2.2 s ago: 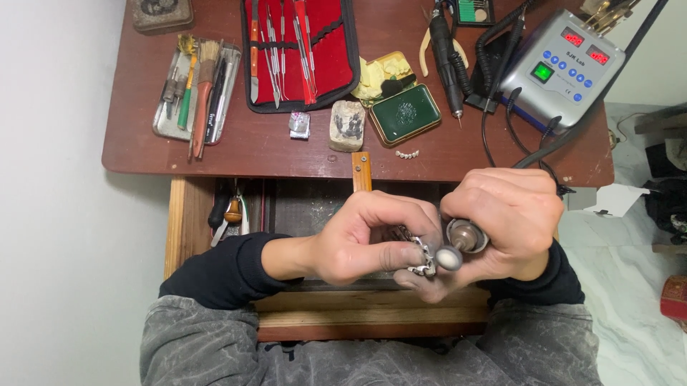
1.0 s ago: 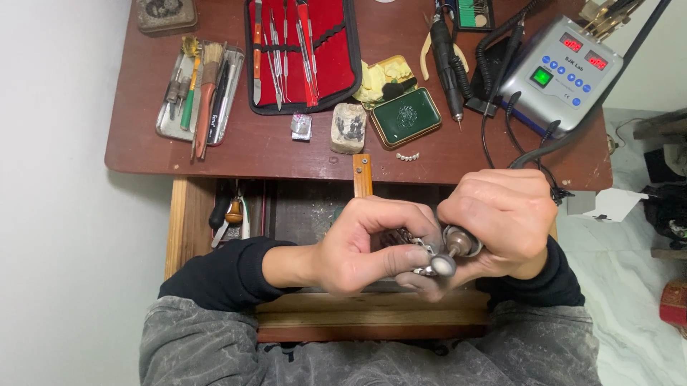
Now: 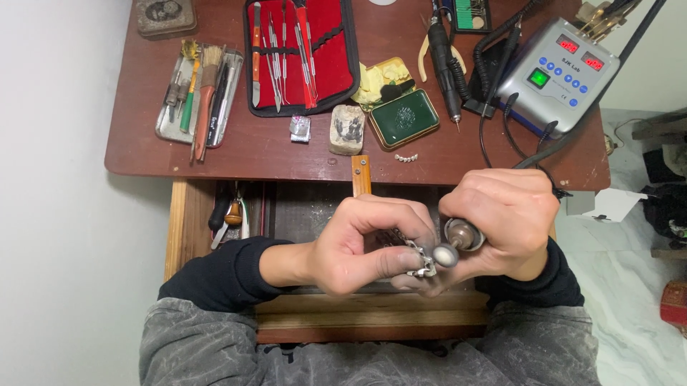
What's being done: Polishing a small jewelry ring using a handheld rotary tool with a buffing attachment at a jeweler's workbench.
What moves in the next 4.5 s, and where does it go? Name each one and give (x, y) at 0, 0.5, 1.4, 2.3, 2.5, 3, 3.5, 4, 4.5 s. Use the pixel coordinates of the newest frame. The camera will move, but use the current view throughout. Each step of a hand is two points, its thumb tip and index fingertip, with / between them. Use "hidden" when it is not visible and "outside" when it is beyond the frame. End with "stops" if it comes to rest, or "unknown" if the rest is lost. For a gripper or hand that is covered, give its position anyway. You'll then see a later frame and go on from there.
silver chain-link jewelry piece: (419, 255) (419, 255) (418, 250) (433, 213) (430, 206) (442, 216) (389, 189) (319, 127) (339, 133)
rotary handpiece with buffing wheel: (463, 234) (462, 239) (475, 234) (493, 251) (486, 251) (498, 258) (461, 246) (402, 122) (391, 132)
left hand: (418, 259)/(430, 256) (419, 256)/(434, 259) (418, 252)/(424, 254) (410, 209)/(424, 204) (414, 205)/(420, 196) (423, 215)/(435, 200) (391, 173)/(393, 170) (303, 103)/(306, 94) (337, 121)/(344, 114)
right hand: (420, 286)/(451, 217) (395, 290)/(453, 225) (419, 275)/(461, 216) (432, 222)/(451, 210) (428, 226)/(446, 209) (439, 230)/(458, 221) (400, 238)/(432, 217) (395, 138)/(405, 123) (387, 142)/(395, 126)

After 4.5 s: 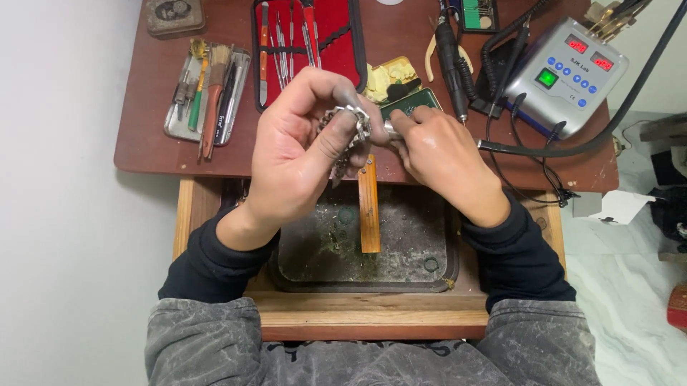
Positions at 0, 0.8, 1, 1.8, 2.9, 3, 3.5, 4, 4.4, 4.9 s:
silver chain-link jewelry piece: (352, 129) (389, 151) (411, 183) (430, 233) (430, 237) (431, 239) (431, 245) stops
rotary handpiece with buffing wheel: (399, 131) (427, 109) (515, 157) (478, 220) (476, 224) (475, 221) (476, 226) stops
left hand: (351, 116)/(357, 111) (391, 148)/(402, 141) (410, 181)/(422, 175) (434, 230)/(437, 228) (435, 237)/(443, 236) (432, 240)/(441, 236) (436, 245)/(443, 243) stops
right hand: (395, 141)/(403, 126) (421, 126)/(420, 103) (442, 207)/(490, 158) (447, 254)/(471, 200) (447, 253)/(470, 208) (440, 247)/(469, 205) (447, 260)/(468, 209) (451, 249)/(467, 209) stops

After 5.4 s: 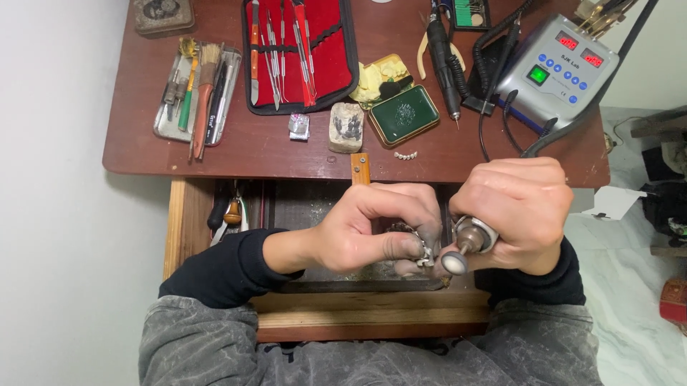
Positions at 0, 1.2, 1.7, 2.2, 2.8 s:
right hand: (444, 263)/(463, 217) (426, 261)/(457, 214) (432, 258)/(457, 215) (436, 260)/(460, 213) (445, 258)/(460, 213)

